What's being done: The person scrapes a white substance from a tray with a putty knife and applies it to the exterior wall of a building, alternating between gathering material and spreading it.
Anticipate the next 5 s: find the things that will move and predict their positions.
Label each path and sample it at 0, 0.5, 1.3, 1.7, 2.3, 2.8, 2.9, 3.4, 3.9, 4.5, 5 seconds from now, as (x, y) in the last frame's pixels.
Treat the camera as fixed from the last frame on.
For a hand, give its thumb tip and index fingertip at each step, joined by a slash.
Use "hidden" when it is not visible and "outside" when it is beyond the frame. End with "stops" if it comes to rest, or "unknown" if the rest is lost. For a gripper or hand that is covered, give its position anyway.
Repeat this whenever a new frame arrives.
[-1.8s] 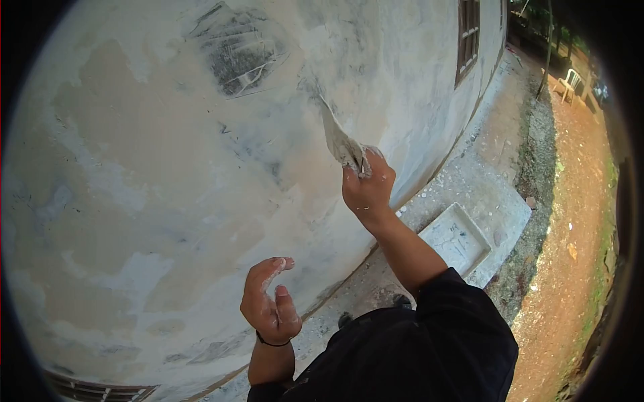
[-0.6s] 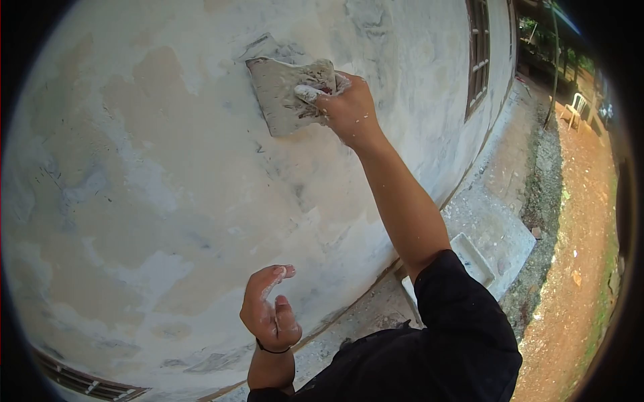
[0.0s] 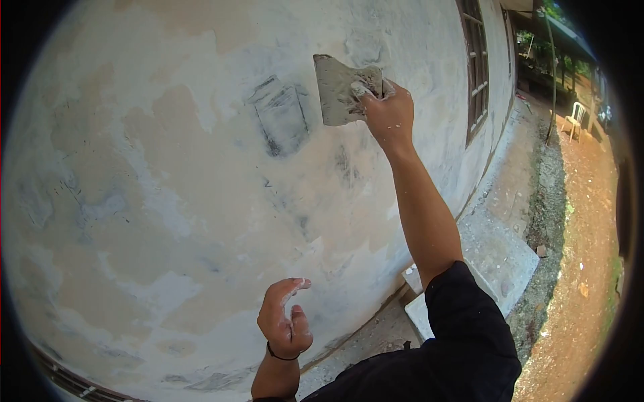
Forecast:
wide plaster-covered putty knife: (344, 90) (246, 139) (343, 104) (266, 134) (456, 255) (471, 293) (456, 298) (469, 289) (465, 294) (472, 285) (471, 292)
left hand: (297, 307)/(295, 280) (273, 311)/(268, 283) (233, 256)/(219, 210) (207, 288)/(185, 245) (429, 252)/(437, 227) (471, 281)/(472, 278) (463, 284)/(464, 282) (449, 290)/(451, 289) (450, 296)/(452, 294) (454, 293)/(456, 290) (455, 291)/(458, 287)
right hand: (361, 92)/(358, 83) (244, 178)/(245, 169) (361, 106)/(360, 100) (262, 171)/(263, 163) (464, 258)/(461, 256) (474, 301)/(475, 299) (462, 304)/(461, 302) (474, 294)/(474, 291) (468, 303)/(469, 298) (478, 291)/(477, 287) (473, 301)/(474, 297)

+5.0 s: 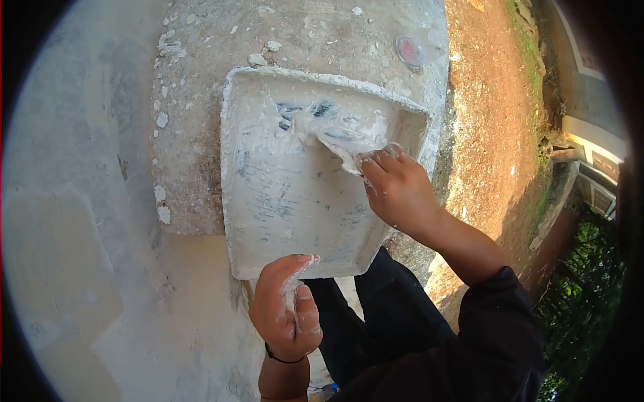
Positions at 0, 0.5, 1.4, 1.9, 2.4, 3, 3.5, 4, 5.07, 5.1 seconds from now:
wide plaster-covered putty knife: (343, 155) (334, 159) (316, 233) hidden hidden hidden hidden hidden hidden hidden
left hand: (303, 290)/(296, 256) (291, 315)/(286, 285) (263, 382)/(253, 367) unknown
right hand: (370, 180)/(367, 168) (347, 186)/(348, 174) (337, 232)/(330, 220) unknown

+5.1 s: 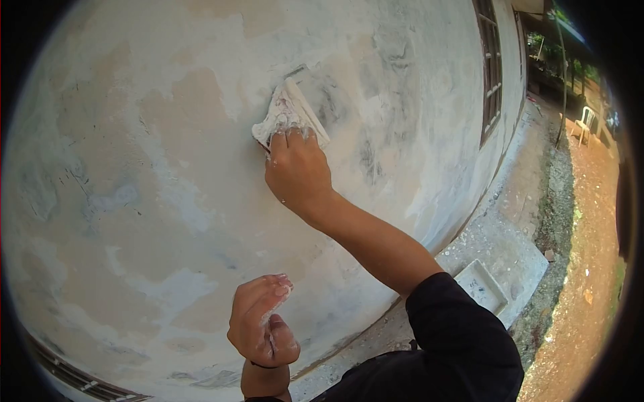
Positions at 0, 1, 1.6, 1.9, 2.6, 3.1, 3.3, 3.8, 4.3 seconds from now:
wide plaster-covered putty knife: (287, 116) (247, 86) (301, 62) (368, 42) (226, 117) (356, 63) (312, 93) (318, 165) (316, 115)
left hand: (277, 324)/(279, 287) (263, 321)/(257, 289) (294, 309)/(294, 273) (289, 307)/(287, 270) (276, 335)/(267, 297) (314, 321)/(316, 279) (317, 313)/(317, 274) (337, 310)/(348, 269) (309, 318)/(312, 282)
right hand: (274, 155)/(280, 139) (235, 123)/(238, 120) (325, 52)/(323, 51) (387, 39)/(382, 39) (234, 158)/(241, 148) (366, 87)/(363, 68) (313, 131)/(308, 111) (347, 183)/(335, 171) (338, 100)/(319, 87)

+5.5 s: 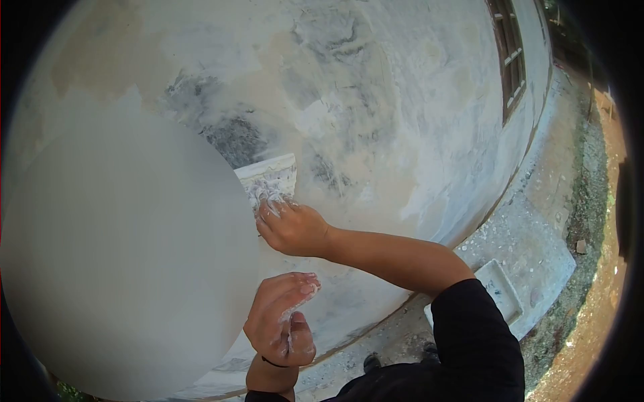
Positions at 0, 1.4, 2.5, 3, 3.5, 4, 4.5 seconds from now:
wide plaster-covered putty knife: (270, 182) (485, 302) (217, 153) (257, 171) (206, 156) (283, 164) (240, 156)
left hand: (299, 315)/(304, 284) (457, 299)/(463, 295) (236, 320)/(233, 305) (226, 327)/(225, 311) (203, 325)/(195, 300) (184, 289)/(170, 258) (165, 244)/(149, 204)
right hand: (270, 225)/(264, 214) (484, 309)/(487, 307) (245, 191)/(226, 172) (268, 204)/(259, 186) (239, 180)/(218, 165) (308, 185)/(291, 174) (264, 182)/(248, 164)

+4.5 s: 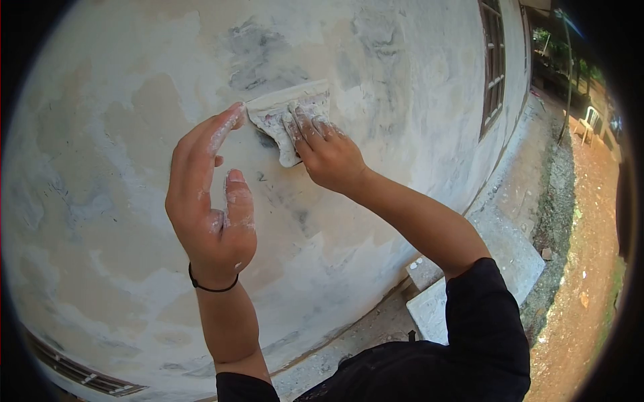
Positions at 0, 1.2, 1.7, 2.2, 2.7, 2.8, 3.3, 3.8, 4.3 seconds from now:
wide plaster-covered putty knife: (288, 118) (287, 73) (281, 17) (294, 228) outside outside (56, 356) (55, 286) (15, 181)
left hand: (233, 175)/(235, 113) (189, 239)/(183, 151) (182, 245)/(174, 163) (204, 291)/(191, 215) (145, 392)/(118, 362) (130, 400)/(106, 375) outside (87, 384)/(73, 369) (77, 356)/(62, 336)
right hand: (307, 148)/(296, 127) (308, 46)/(285, 31) (313, 23)/(305, 18) (309, 255)/(304, 244) outside unknown

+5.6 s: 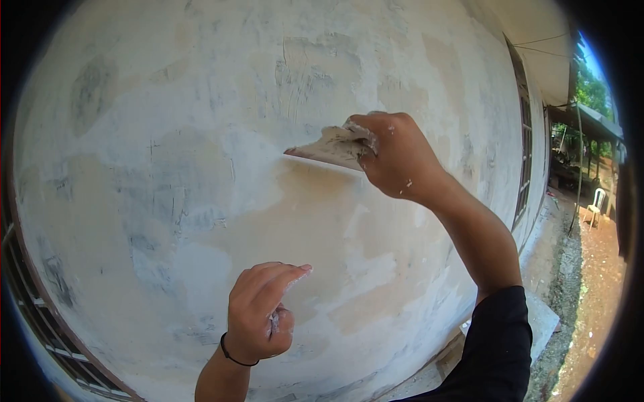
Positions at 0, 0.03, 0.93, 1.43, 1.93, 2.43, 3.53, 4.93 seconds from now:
wide plaster-covered putty knife: (330, 148) (332, 137) (308, 52) (281, 186) (249, 72) (220, 20) (254, 156) (248, 211)
left hand: (274, 314)/(299, 272) (274, 314)/(299, 272) (275, 296)/(305, 250) (234, 325)/(254, 279) (193, 326)/(204, 285) (179, 316)/(189, 273) (196, 324)/(208, 283) (197, 325)/(206, 280)
right hand: (366, 151)/(348, 134) (372, 136)/(349, 117) (333, 71)/(325, 65) (316, 189)/(300, 176) (273, 43)/(247, 28) (250, 19)/(234, 8) (280, 130)/(257, 115) (279, 212)/(268, 211)

